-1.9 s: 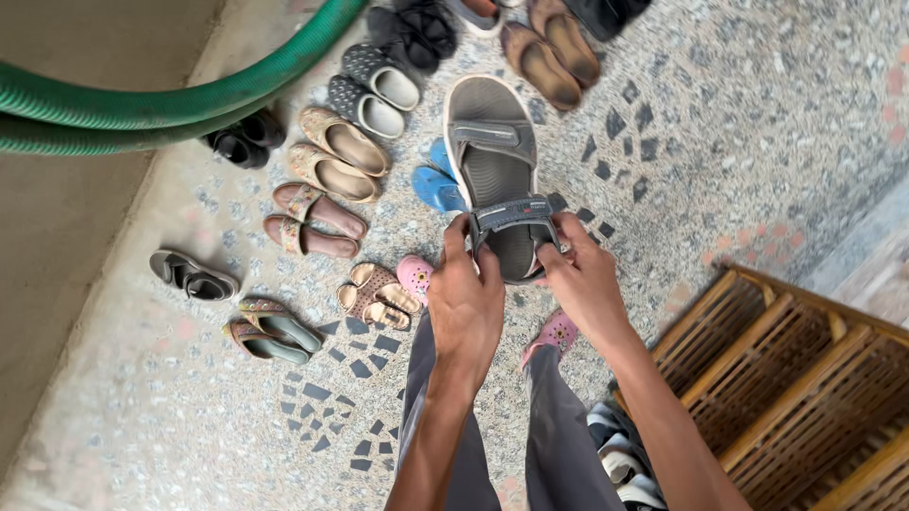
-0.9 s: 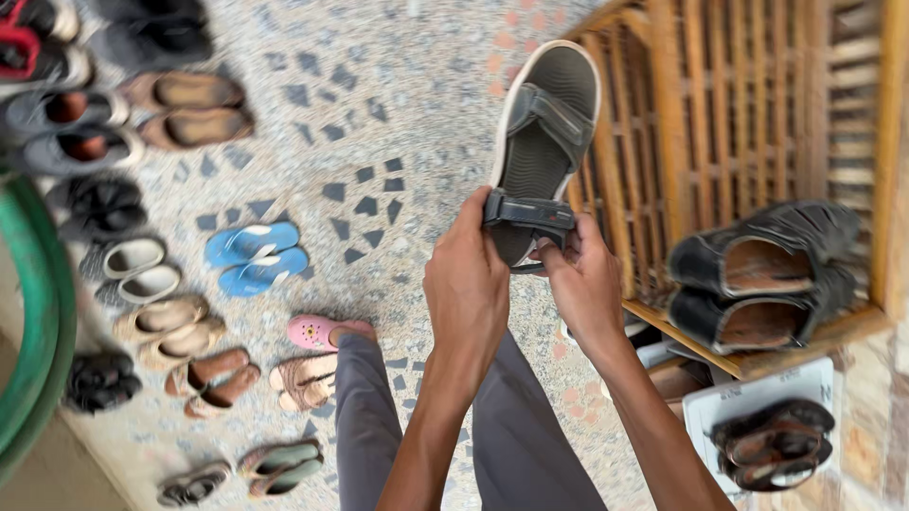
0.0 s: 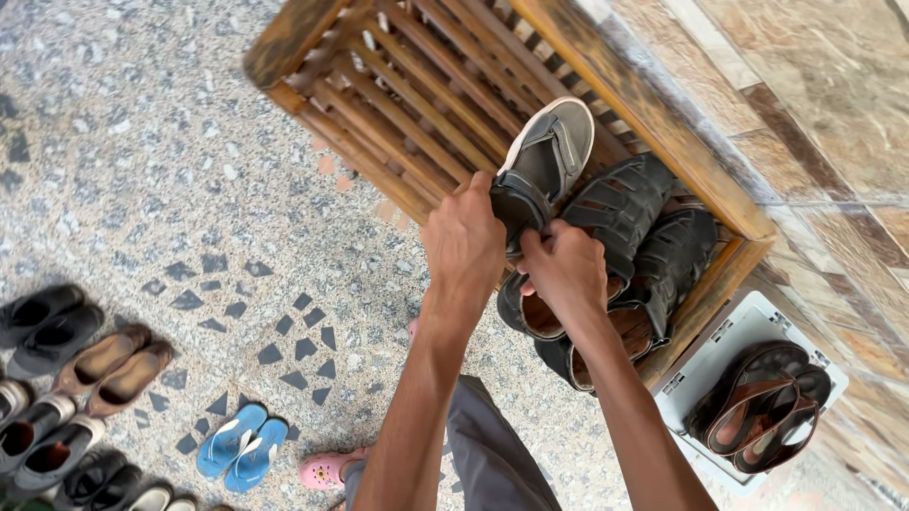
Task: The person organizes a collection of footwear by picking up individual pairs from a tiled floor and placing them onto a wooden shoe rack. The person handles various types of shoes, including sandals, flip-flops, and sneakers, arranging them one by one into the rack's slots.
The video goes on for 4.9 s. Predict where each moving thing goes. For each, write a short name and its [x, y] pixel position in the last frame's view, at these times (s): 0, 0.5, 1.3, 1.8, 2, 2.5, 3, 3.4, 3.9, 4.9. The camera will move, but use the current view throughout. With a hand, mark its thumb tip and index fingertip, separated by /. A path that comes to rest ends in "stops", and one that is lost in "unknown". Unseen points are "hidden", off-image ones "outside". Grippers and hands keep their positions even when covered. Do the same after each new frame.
gray strap sandal with white sole: [543, 168] [545, 169] [559, 162] stops
left hand: [477, 211]/[488, 180] [486, 201]/[494, 171] [480, 219]/[459, 171] [305, 332]/[284, 303] [218, 404]/[198, 377] outside outside outside outside outside
right hand: [528, 231]/[530, 252] [526, 218]/[530, 245] [524, 217]/[532, 252] [344, 316]/[365, 323] [261, 381]/[271, 381] outside outside outside outside outside

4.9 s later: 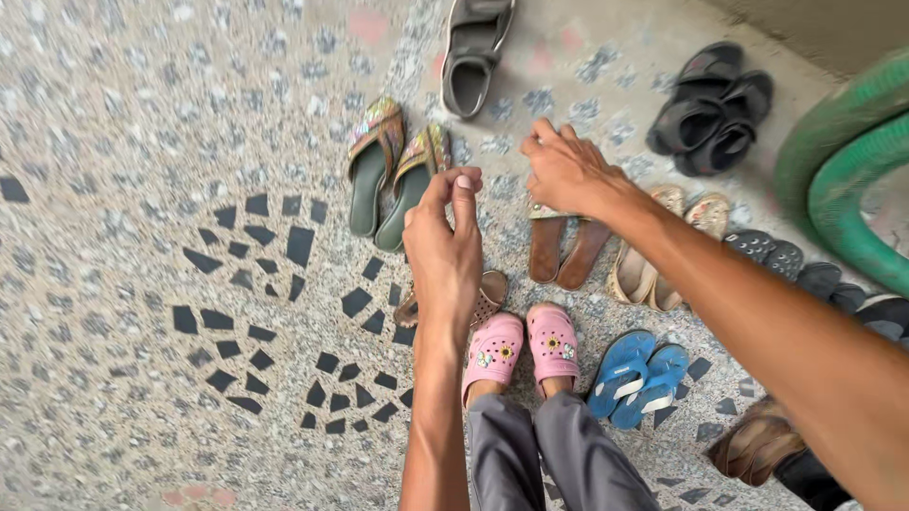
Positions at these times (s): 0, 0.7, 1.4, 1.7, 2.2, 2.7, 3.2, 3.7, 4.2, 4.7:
gray strap sandal with white sole: [476, 50] [481, 68] [580, 231] [647, 262] outside outside outside outside outside outside
left hand: [462, 176]/[469, 176] [443, 213]/[453, 210] [576, 273]/[525, 273] [638, 355]/[595, 314] outside outside outside outside outside outside
right hand: [535, 182]/[527, 152] [489, 163]/[488, 144] [612, 362]/[601, 337] [724, 471]/[711, 442] outside outside outside outside outside outside

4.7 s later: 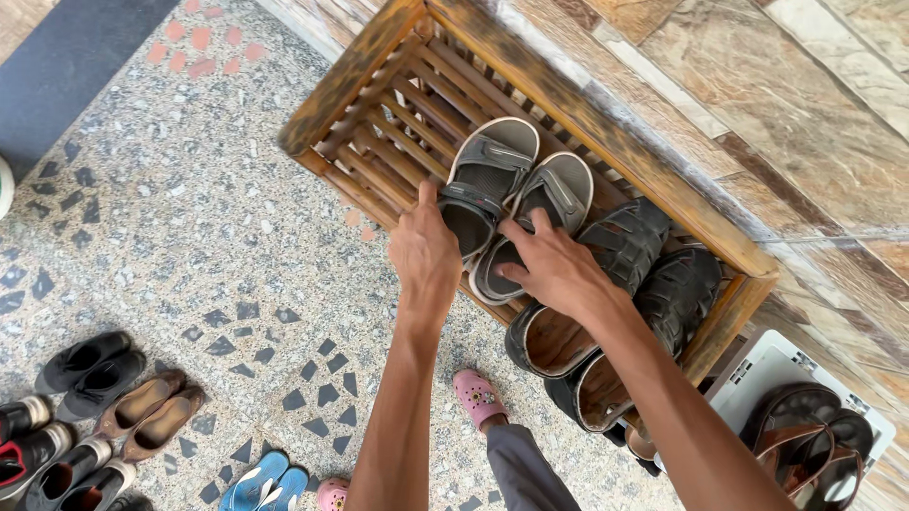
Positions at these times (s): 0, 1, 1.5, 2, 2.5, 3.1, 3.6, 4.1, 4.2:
gray strap sandal with white sole: [483, 185] [496, 171] [485, 181] stops
left hand: [430, 222]/[433, 193] [446, 212]/[433, 181] [337, 342]/[327, 322] outside outside outside outside outside outside
right hand: [502, 271]/[505, 231] [511, 233]/[526, 204] [420, 322]/[422, 306] outside outside outside outside outside outside

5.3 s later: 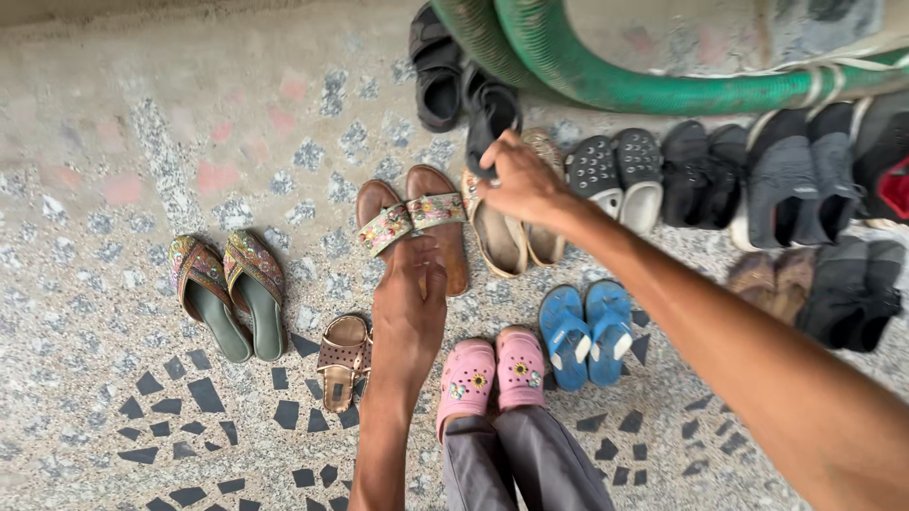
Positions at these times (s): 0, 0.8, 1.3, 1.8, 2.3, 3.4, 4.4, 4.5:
black strap sandal with red logo: [491, 121] [739, 345] outside outside outside outside outside outside
left hand: [434, 264]/[429, 244] [660, 407]/[590, 353] outside outside outside outside outside outside
right hand: [482, 184]/[492, 162] outside outside outside outside outside outside outside

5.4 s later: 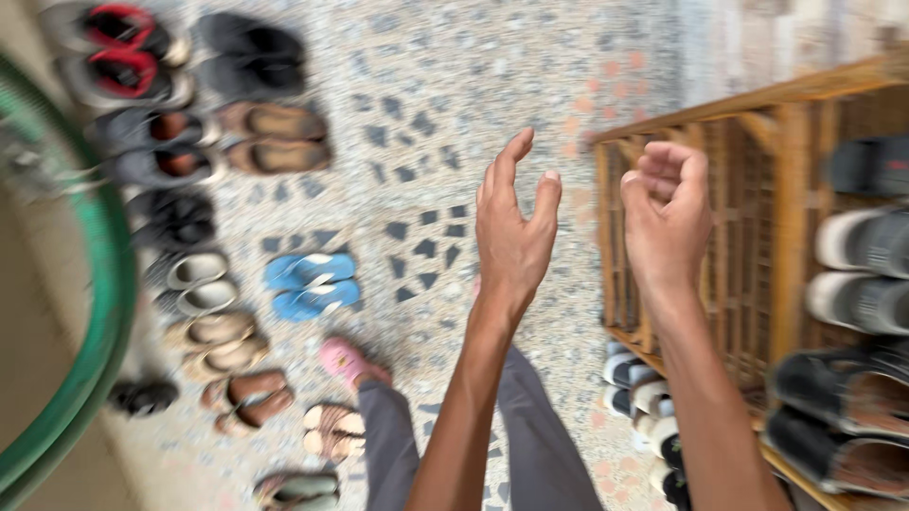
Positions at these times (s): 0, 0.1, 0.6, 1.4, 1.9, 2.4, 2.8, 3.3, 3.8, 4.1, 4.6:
black strap sandal with red logo: [142, 397] [142, 397] [142, 397] [142, 397] [146, 399] [165, 393] [210, 391] [245, 292] [370, 175] [491, 137] [807, 135]
left hand: [551, 175]/[528, 131] [463, 189]/[439, 150] [117, 343]/[103, 322] [137, 422]/[139, 416] [172, 414]/[172, 406] [187, 411]/[185, 410] [200, 401]/[186, 396] [264, 329]/[253, 317] [353, 224]/[347, 214] [467, 181]/[440, 156] [786, 181]/[760, 121]
right hand: [631, 175]/[653, 151] [550, 175]/[571, 153] [163, 305]/[158, 271] [119, 401]/[116, 384] [174, 384]/[172, 375] [177, 382]/[172, 374] [176, 367]/[177, 357] [247, 308]/[265, 295] [385, 217]/[383, 193] [486, 190]/[493, 163] [790, 193]/[796, 174]

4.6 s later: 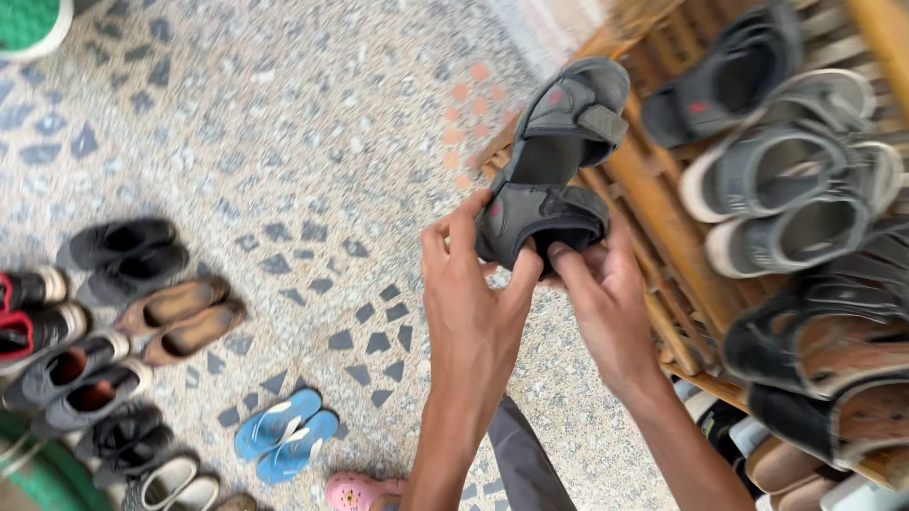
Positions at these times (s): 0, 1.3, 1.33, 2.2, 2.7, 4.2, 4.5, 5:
black strap sandal with red logo: [724, 78] [740, 64] [741, 65] [717, 85] [692, 115] [692, 115] [692, 115] hidden
black strap sandal with red logo: [554, 168] [681, 66] [681, 64] [677, 51] [669, 58] [683, 47] [683, 47] hidden
left hand: [528, 251]/[480, 196] [671, 87]/[640, 52] [671, 83]/[642, 47] [706, 83]/[631, 84] [724, 95]/[648, 63] [685, 93]/[637, 54] [636, 161]/[630, 99] [298, 362]/[277, 342]
right hand: [559, 242]/[563, 212] [766, 139]/[741, 92] [768, 139]/[743, 95] [773, 130]/[760, 103] [755, 76]/[767, 14] [757, 24]/outside [761, 42]/outside [369, 296]/[356, 299]

